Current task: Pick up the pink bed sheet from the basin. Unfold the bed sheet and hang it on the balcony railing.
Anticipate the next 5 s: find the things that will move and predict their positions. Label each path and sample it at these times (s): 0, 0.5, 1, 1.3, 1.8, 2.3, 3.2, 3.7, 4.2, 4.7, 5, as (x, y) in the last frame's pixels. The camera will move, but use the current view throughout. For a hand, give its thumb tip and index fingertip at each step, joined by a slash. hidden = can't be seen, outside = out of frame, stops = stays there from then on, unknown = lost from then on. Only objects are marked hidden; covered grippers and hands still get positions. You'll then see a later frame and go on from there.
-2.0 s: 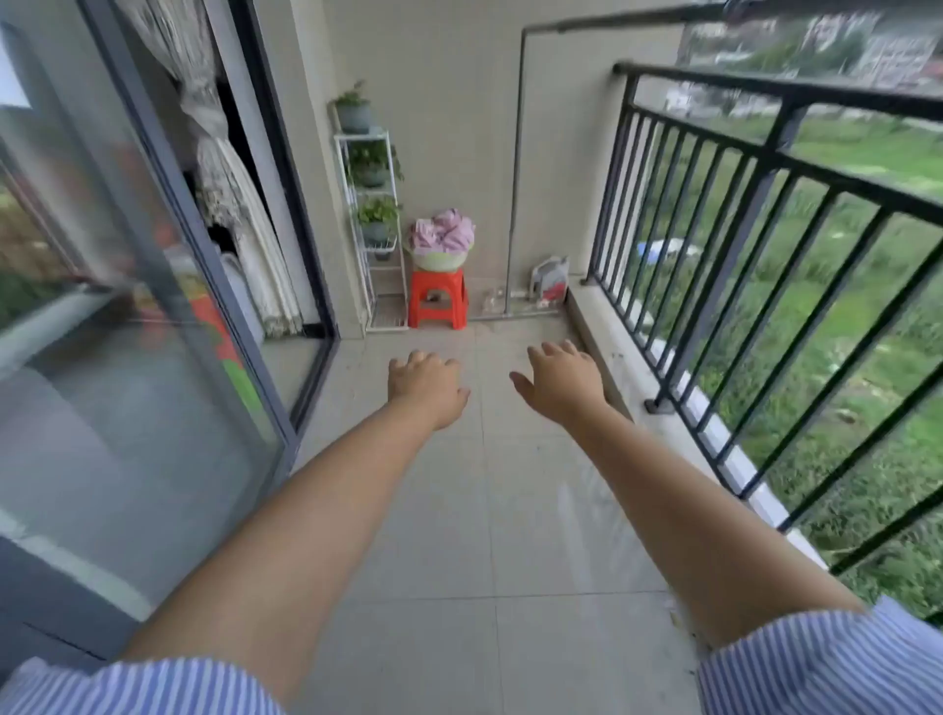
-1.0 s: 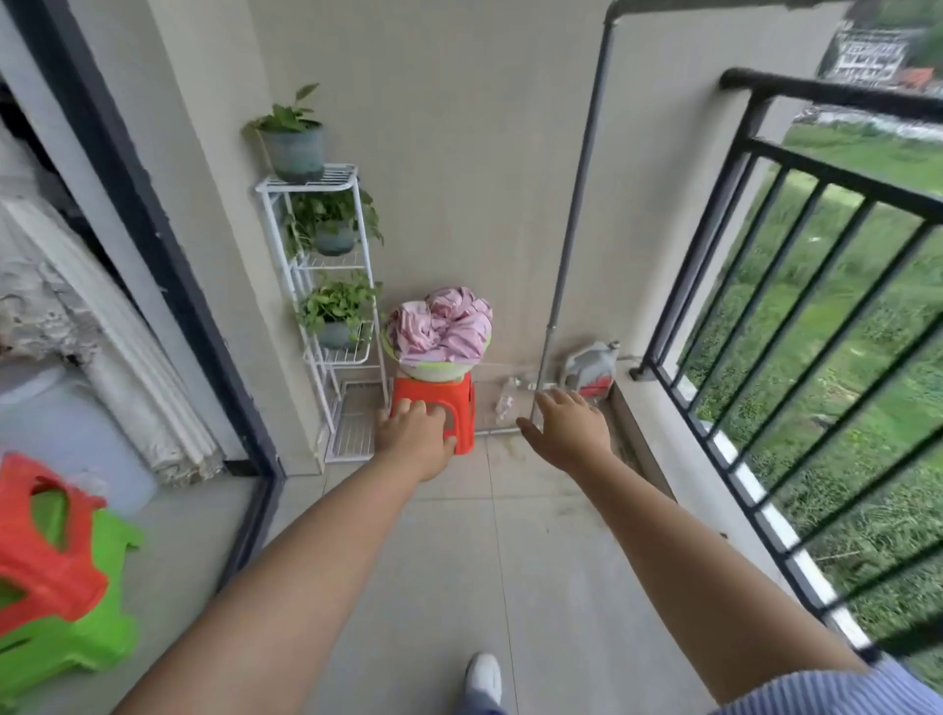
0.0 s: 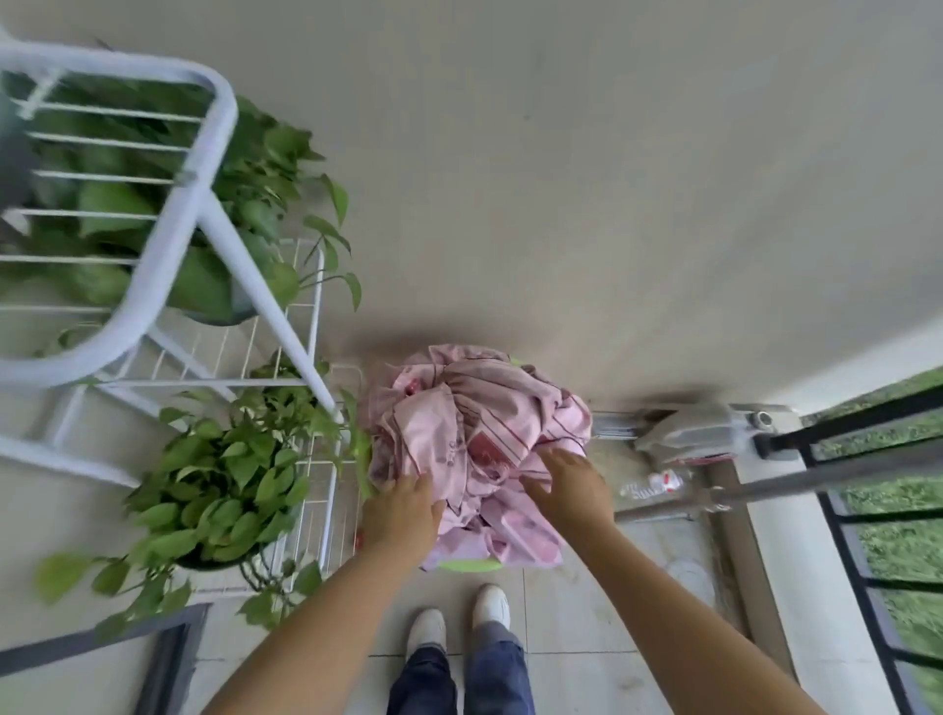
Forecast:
pink patterned bed sheet: (479, 442) (476, 441) (472, 442) (488, 426) (787, 147) hidden outside (841, 676) outside outside outside
left hand: (439, 496)/(426, 474) (442, 463)/(430, 439) (437, 455)/(437, 432) (436, 395)/(446, 356) outside unknown
right hand: (521, 474)/(537, 443) (519, 439)/(519, 443) (547, 460)/(543, 457) (543, 406)/(558, 407) outside unknown

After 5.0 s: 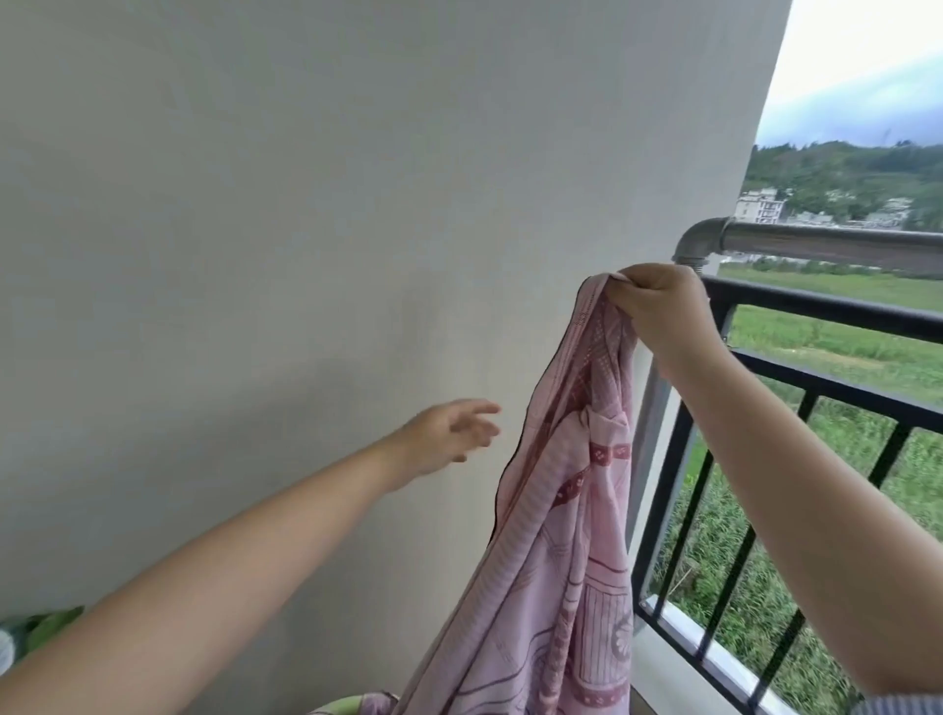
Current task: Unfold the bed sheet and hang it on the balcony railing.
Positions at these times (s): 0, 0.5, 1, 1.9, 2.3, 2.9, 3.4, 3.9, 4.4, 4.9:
pink patterned bed sheet: (560, 531) (505, 494) (447, 459) (423, 460) (477, 471) (464, 475) (437, 471) (507, 505) (423, 533) (489, 513)
left hand: (488, 427)/(503, 426) (439, 275)/(451, 281) (433, 352)/(449, 322) (464, 257)/(464, 265) (416, 347)/(411, 363) (436, 397)/(446, 374) (470, 256)/(469, 258) (493, 469)/(508, 443) (511, 326)/(505, 332) (409, 367)/(390, 379)
right hand: (605, 279)/(615, 311) (609, 344)/(601, 317) (506, 283)/(493, 280) (465, 339)/(480, 352) (598, 262)/(588, 276) (524, 273)/(517, 265) (489, 340)/(496, 338) (579, 282)/(563, 280) (504, 386)/(514, 382) (593, 346)/(592, 343)

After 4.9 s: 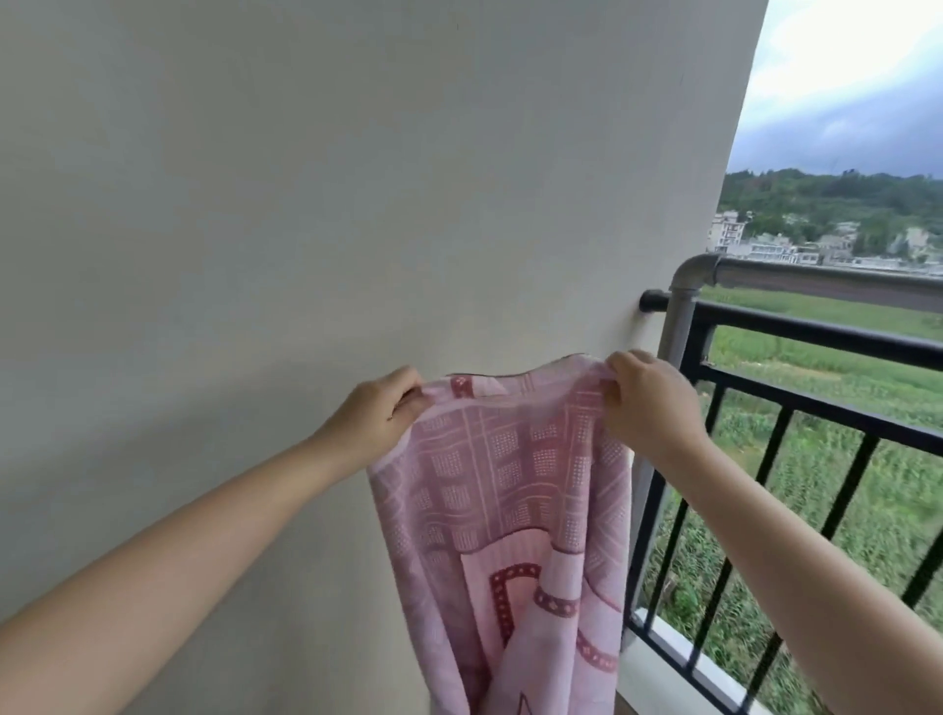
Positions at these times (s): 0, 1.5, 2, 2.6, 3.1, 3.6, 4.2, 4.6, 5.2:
pink patterned bed sheet: (513, 531) (942, 363) outside outside (925, 485) (936, 467) (927, 358) (890, 413) (864, 483)
left hand: (433, 392)/(415, 404) (887, 188)/outside (932, 129)/outside (918, 301)/(846, 298) (709, 299)/(710, 304) (762, 207)/(758, 181) (836, 211)/(806, 183) outside outside
right hand: (604, 371)/(602, 367) outside outside outside outside outside outside outside outside

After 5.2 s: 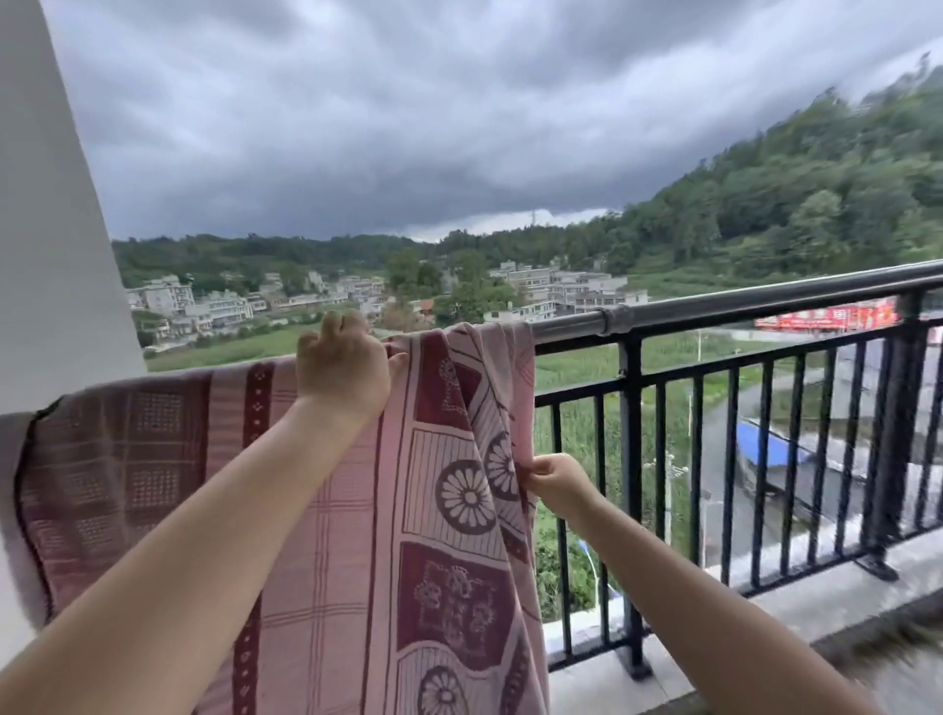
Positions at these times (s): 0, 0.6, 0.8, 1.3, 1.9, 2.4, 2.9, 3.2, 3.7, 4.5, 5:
pink patterned bed sheet: (354, 531) (520, 373) (513, 369) (558, 419) (573, 458) (592, 393) (633, 429) (660, 444) (689, 475) (617, 464) (710, 375)
left hand: (403, 354)/(356, 351) (436, 288)/(417, 310) (520, 252)/(500, 282) (603, 310)/(554, 335) (566, 303)/(560, 321) (543, 292)/(540, 311) (667, 312)/(637, 293) (655, 300)/(637, 316) (769, 341)/(658, 336) (622, 300)/(652, 311) (618, 221)/(590, 249)
right hand: (511, 479)/(511, 488) (637, 101)/(631, 102) (594, 179)/(592, 178) (653, 231)/(645, 241) (730, 374)/(748, 391) (641, 273)/(651, 290) (689, 278)/(666, 281) (737, 384)/(716, 376) (762, 486)/(767, 497) (680, 485)/(695, 498) (888, 140)/(859, 151)

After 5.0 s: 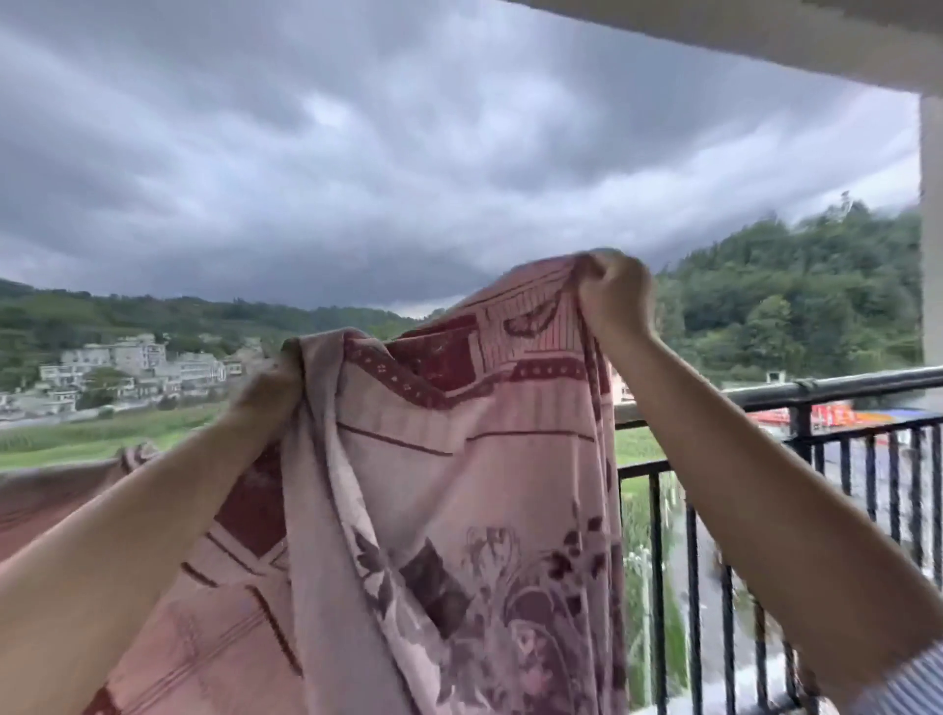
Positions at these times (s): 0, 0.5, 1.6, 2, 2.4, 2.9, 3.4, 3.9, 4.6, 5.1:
pink patterned bed sheet: (398, 531) (375, 517) (417, 524) (428, 572) (508, 560) (595, 526) (618, 532) (703, 441) (710, 496) (733, 501)
left hand: (294, 331)/(296, 358) (340, 395)/(296, 418) (389, 387)/(363, 398) (491, 413)/(496, 377) (526, 434)/(534, 388) (633, 413)/(600, 382) (661, 412)/(645, 397) (629, 333)/(621, 320) (728, 390)/(706, 394) (769, 419)/(748, 414)
right hand: (590, 264)/(571, 273) (472, 381)/(463, 367) (532, 371)/(548, 397) (604, 459)/(639, 466) (711, 368)/(709, 381) (663, 393)/(666, 404) (737, 510)/(732, 510) (759, 293)/(758, 275) (754, 378)/(738, 376) (820, 436)/(822, 446)

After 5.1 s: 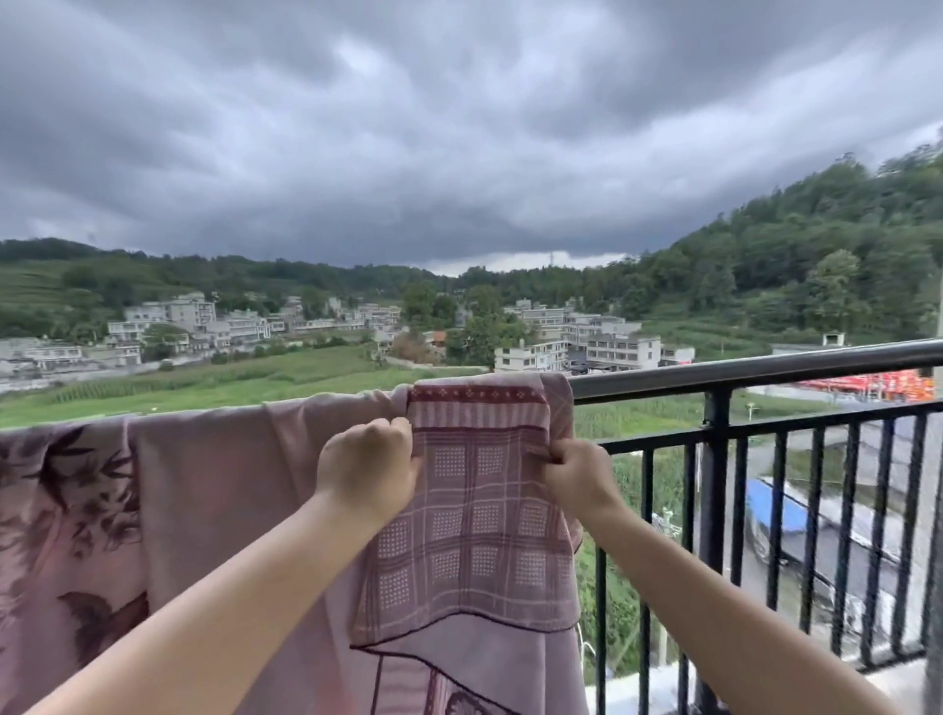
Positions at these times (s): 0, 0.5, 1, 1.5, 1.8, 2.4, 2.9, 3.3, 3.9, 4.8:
pink patterned bed sheet: (324, 568) (517, 431) (588, 471) (633, 527) (730, 446) (788, 447) (830, 474) (887, 389) (927, 423) (865, 463)
left hand: (417, 443)/(397, 432) (542, 277)/(555, 278) (625, 353)/(602, 369) (673, 411)/(656, 372) (718, 313)/(701, 317) (800, 333)/(778, 338) (808, 363)/(816, 373) (863, 291)/(852, 283) (936, 343)/(910, 343) (819, 384)/(808, 357)
right hand: (530, 466)/(531, 480) (621, 226)/(609, 226) (663, 316)/(696, 329) (770, 423)/(776, 445) (825, 271)/(810, 278) (850, 329)/(874, 340) (892, 352)/(900, 372) outside outside (905, 356)/(885, 337)

